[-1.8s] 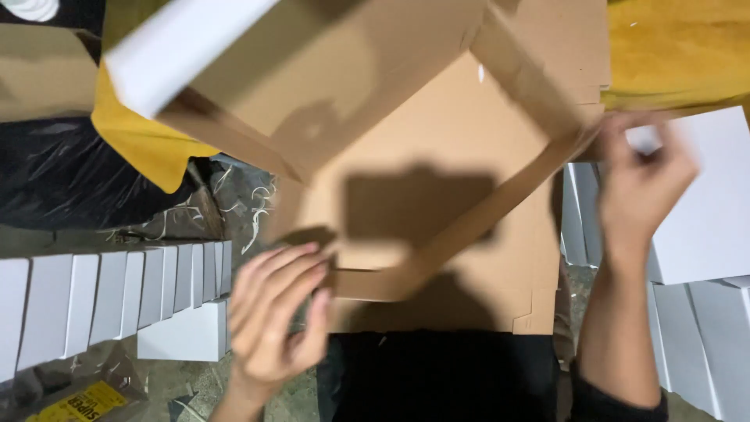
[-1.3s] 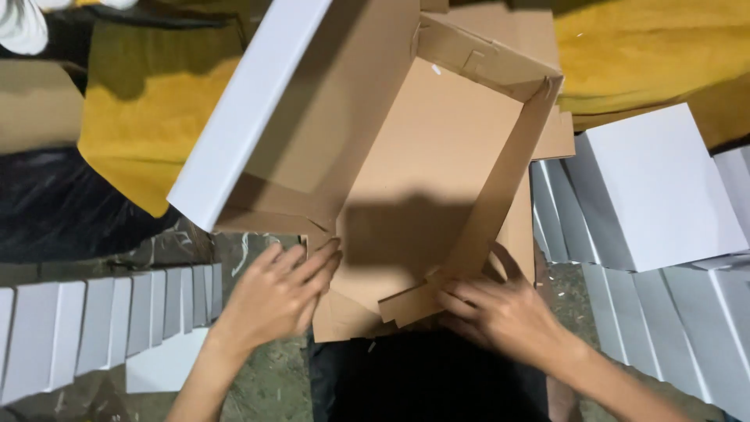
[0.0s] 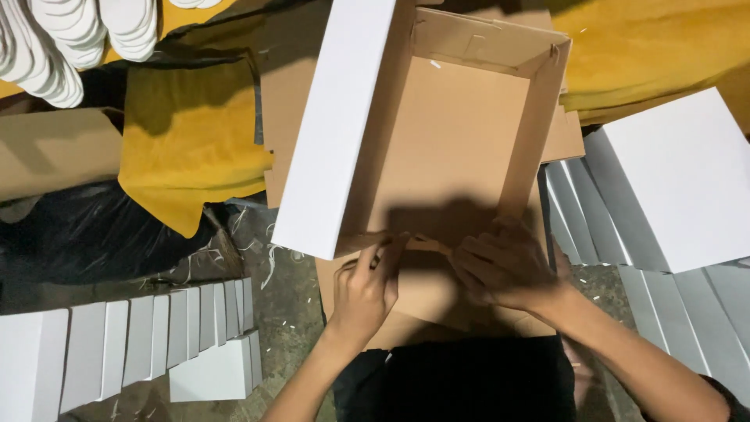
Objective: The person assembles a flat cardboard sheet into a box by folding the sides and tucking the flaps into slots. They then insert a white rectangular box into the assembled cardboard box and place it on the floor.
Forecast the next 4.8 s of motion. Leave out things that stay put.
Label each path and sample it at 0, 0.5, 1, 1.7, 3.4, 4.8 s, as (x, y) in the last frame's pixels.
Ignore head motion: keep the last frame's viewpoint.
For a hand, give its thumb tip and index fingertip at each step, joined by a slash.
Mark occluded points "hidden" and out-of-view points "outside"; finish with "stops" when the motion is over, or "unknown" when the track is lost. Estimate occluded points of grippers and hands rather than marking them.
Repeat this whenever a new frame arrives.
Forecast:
white cardboard shoebox with brown interior and hinged lid: (428, 141) (431, 147) (434, 144) (411, 144) (382, 156) (362, 155)
left hand: (392, 260)/(403, 246) (396, 260)/(415, 253) (385, 298)/(394, 296) (416, 310)/(391, 284) (473, 288)/(480, 266) (380, 285)/(390, 281)
right hand: (453, 268)/(474, 265) (482, 272)/(478, 278) (471, 261)/(447, 261) (525, 281)/(526, 256) (511, 238)/(507, 228) (395, 280)/(398, 277)

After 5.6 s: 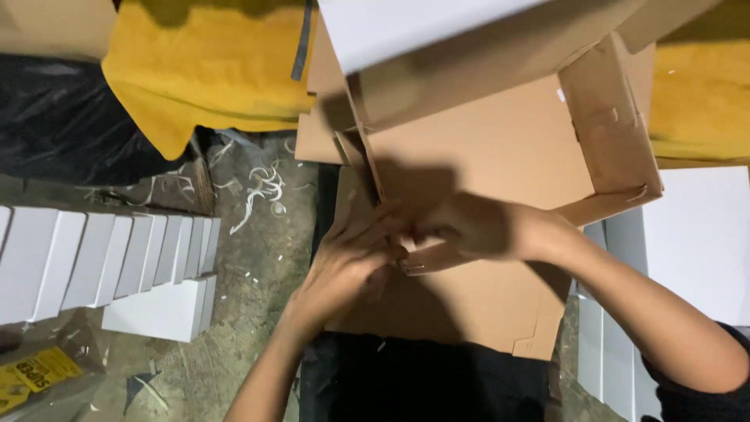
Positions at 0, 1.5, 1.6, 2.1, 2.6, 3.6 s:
white cardboard shoebox with brown interior and hinged lid: (480, 135) (488, 108) (500, 100) (460, 194) (505, 208) (497, 184)
left hand: (394, 243)/(398, 239) (359, 144)/(366, 126) (367, 161)/(367, 146) (371, 352)/(306, 280) (381, 223)/(342, 181) (377, 114)/(376, 86)
right hand: (423, 228)/(416, 232) (367, 112)/(394, 128) (358, 135)/(392, 154) (548, 331)/(535, 316) (621, 261)/(642, 231) (640, 123)/(634, 88)

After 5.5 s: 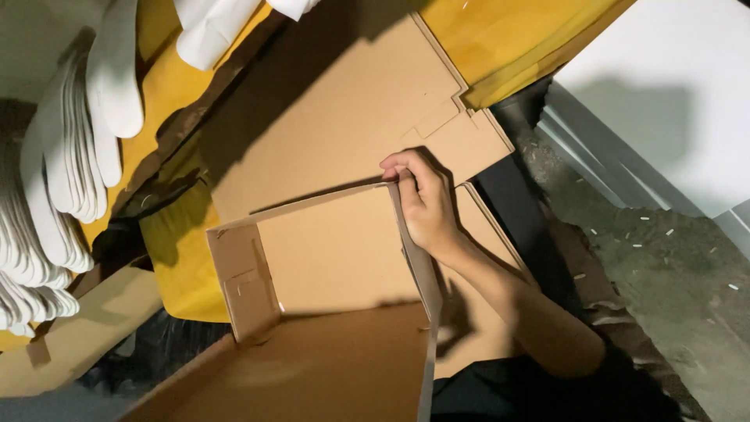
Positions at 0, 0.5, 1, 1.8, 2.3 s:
white cardboard shoebox with brown interior and hinged lid: (334, 299) (337, 322) (320, 295) (319, 295) (345, 300)
right hand: (403, 170)/(382, 169) (396, 176)/(376, 177) (394, 189)/(377, 165) (364, 195)/(362, 179) (485, 178)/(464, 168)

